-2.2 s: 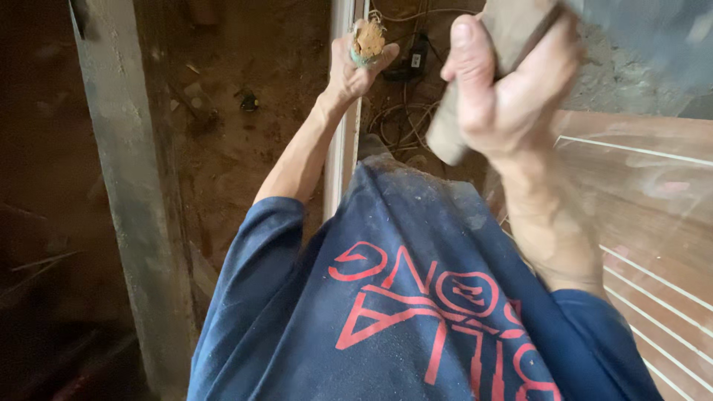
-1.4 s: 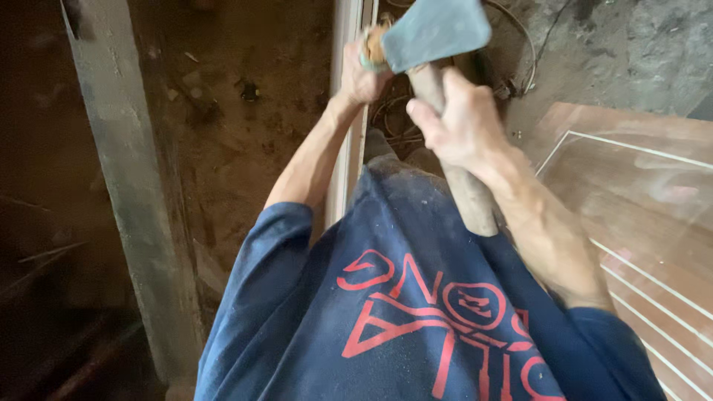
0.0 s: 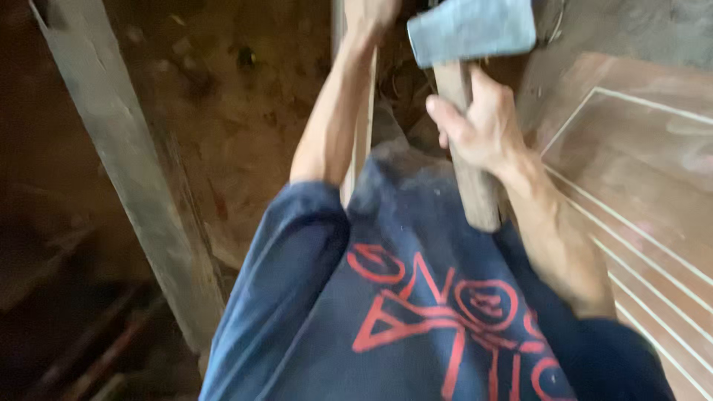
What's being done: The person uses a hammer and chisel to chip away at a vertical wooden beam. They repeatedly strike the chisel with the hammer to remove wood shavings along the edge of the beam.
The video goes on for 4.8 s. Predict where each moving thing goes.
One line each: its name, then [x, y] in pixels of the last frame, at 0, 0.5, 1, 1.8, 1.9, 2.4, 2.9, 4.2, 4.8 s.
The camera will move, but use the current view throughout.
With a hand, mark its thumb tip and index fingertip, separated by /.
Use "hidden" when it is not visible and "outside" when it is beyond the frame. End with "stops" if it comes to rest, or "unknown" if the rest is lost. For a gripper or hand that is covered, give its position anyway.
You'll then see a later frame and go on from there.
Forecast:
hatchet with wooden handle: [453, 80] [458, 86] [490, 88] [433, 82] [441, 77] [476, 101] [504, 91] [468, 67] [472, 54]
chisel with frayed wooden handle: hidden hidden outside [377, 33] [378, 22] [369, 59] hidden outside outside
right hand: [432, 103]/[445, 93] [435, 107]/[447, 93] [451, 114]/[474, 76] [423, 100]/[446, 65] [431, 99]/[452, 66] [455, 118]/[476, 98] [471, 110]/[482, 96] [443, 92]/[454, 81] [442, 88]/[456, 77]

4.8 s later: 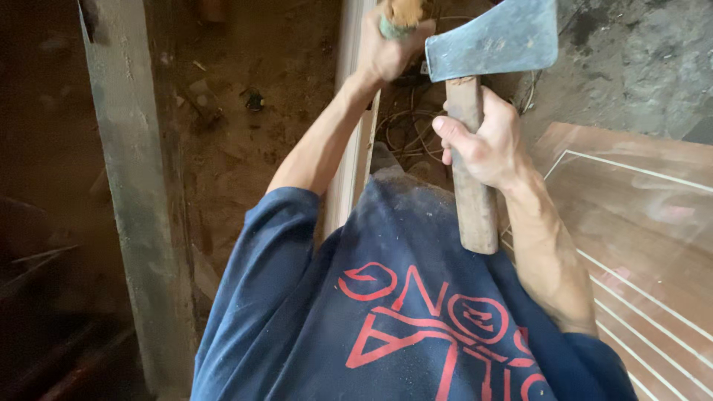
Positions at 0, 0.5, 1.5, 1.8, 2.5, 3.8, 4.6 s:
hatchet with wooden handle: [463, 95] [463, 102] [447, 53] [420, 64] [487, 30] [519, 42] [433, 74]
chisel with frayed wooden handle: [400, 16] [397, 32] [383, 40] [380, 46] [398, 32] [389, 42] [384, 53]
left hand: [425, 20]/[421, 18] [424, 42]/[415, 33] [412, 54]/[405, 43] [415, 56]/[411, 30] [425, 44]/[411, 31] [414, 49]/[406, 34] [416, 56]/[411, 39]
right hand: [439, 120]/[450, 114] [438, 126]/[450, 117] [429, 81]/[456, 63] [408, 80]/[435, 57] [468, 51]/[489, 39] [494, 27]/[526, 6] [431, 97]/[451, 84]

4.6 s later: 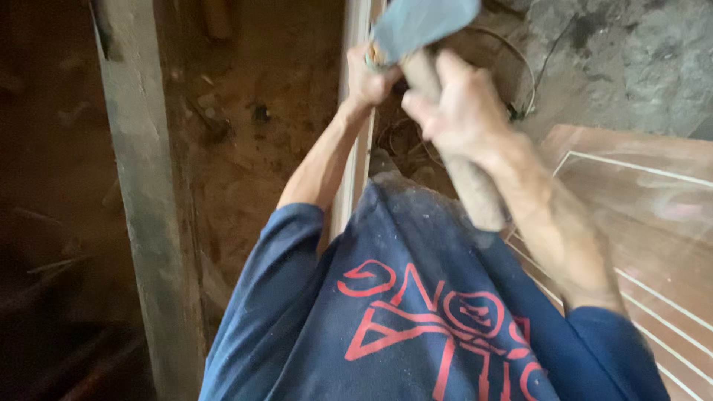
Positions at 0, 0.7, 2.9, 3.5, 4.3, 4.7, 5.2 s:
hatchet with wooden handle: [421, 72] [487, 6] [476, 94] [458, 79] [423, 99] [449, 62] [432, 68]
chisel with frayed wooden handle: [374, 57] [382, 55] [377, 45] [397, 63] [386, 77] [393, 56] [391, 60]
left hand: [405, 58]/[400, 42] [404, 61]/[393, 56] [408, 39]/[401, 36] [423, 73]/[411, 61] [415, 82]/[408, 59] [414, 70]/[408, 52] [407, 76]/[402, 63]
right hand: [420, 94]/[439, 82] [439, 4]/[451, 7] [447, 121]/[463, 108] [444, 100]/[465, 90] [408, 111]/[432, 92] [417, 76]/[434, 71] [412, 102]/[426, 96]

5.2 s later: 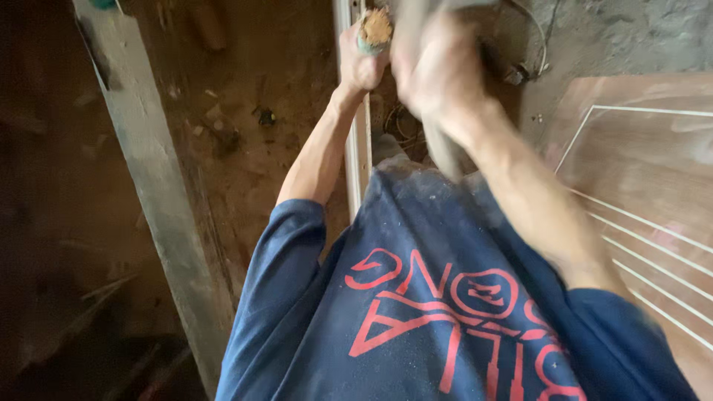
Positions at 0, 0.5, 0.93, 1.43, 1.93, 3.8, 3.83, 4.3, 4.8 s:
hatchet with wooden handle: [412, 28] [401, 42] outside [427, 74] [427, 95] [410, 125] [408, 131] [401, 163] [419, 136]
chisel with frayed wooden handle: [374, 31] [367, 35] [358, 49] [367, 38] [360, 33] [332, 29] [335, 41] [340, 59] [346, 78]
left hand: [394, 45]/[386, 32] [388, 45]/[391, 38] [383, 44]/[387, 41] [391, 44]/[387, 35] [381, 34]/[379, 32] [354, 43]/[352, 50] [354, 43]/[352, 51] [363, 73]/[358, 76] [366, 55]/[358, 59]
right hand: [397, 69]/[411, 60] [396, 57]/[408, 42] outside [408, 21]/[419, 14] [403, 45]/[418, 34] [395, 146]/[403, 146] [394, 148]/[404, 148] [388, 186]/[397, 183] [404, 170]/[415, 170]

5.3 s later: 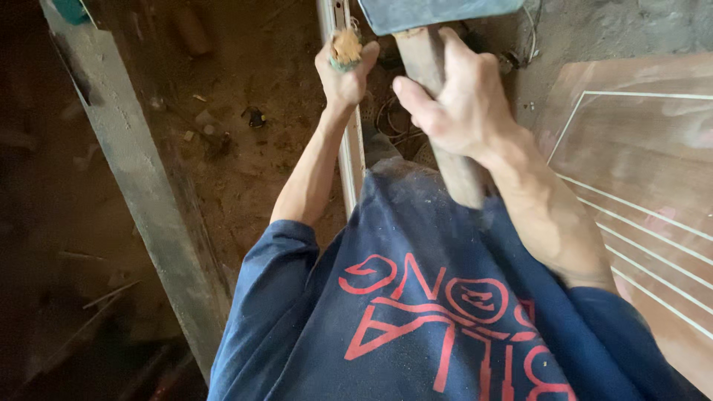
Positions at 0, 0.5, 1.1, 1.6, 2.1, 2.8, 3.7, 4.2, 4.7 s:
hatchet with wooden handle: [423, 58] [430, 15] [370, 47] [428, 67] [415, 80] [392, 103] [428, 27] [424, 31] [419, 32]
chisel with frayed wooden handle: [344, 51] [334, 47] [335, 57] [338, 68] [343, 19] [342, 74] [337, 58] [336, 41] [338, 37]
left hand: [370, 48]/[361, 45] [362, 41]/[346, 47] [361, 56]/[347, 49] [353, 52]/[346, 59] [374, 19]/[363, 13] [373, 71]/[362, 49] [360, 58]/[341, 54] [362, 42]/[347, 34] [360, 41]/[346, 34]
right hand: [401, 84]/[421, 64] [386, 47]/[409, 30] [355, 78]/[373, 69] [409, 91]/[422, 83] [400, 108]/[408, 95] [379, 110]/[387, 89] [366, 50]/[377, 59] [362, 40]/[386, 17] [378, 37]/[391, 16]

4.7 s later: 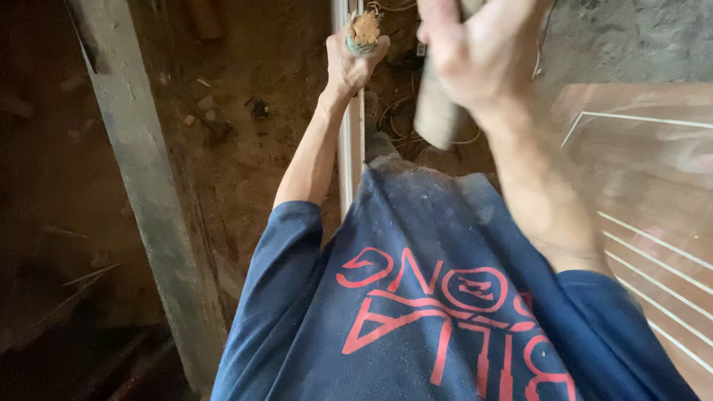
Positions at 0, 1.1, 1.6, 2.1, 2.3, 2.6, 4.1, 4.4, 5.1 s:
hatchet with wooden handle: [459, 28] [408, 61] [421, 59] [443, 33] [443, 27] [404, 62] [421, 54] [436, 62] [436, 70]
chisel with frayed wooden handle: [363, 32] [354, 32] [352, 27] [349, 21] [351, 25] [359, 47] [353, 37] [349, 35] [355, 36]
left hand: [384, 38]/[371, 30] [367, 18]/[365, 13] [359, 7]/[357, 10] [374, 19]/[365, 13] [378, 28]/[369, 20] [389, 34]/[383, 31] [378, 48]/[368, 46] [379, 39]/[368, 39] [387, 38]/[371, 38]
right hand: [418, 29]/[432, 10] [392, 81]/[403, 70] [404, 84]/[413, 74] [413, 64]/[428, 46] [406, 58]/[427, 31] [392, 88]/[416, 64] [408, 82]/[429, 73] [415, 86]/[429, 77] [409, 89]/[417, 63]

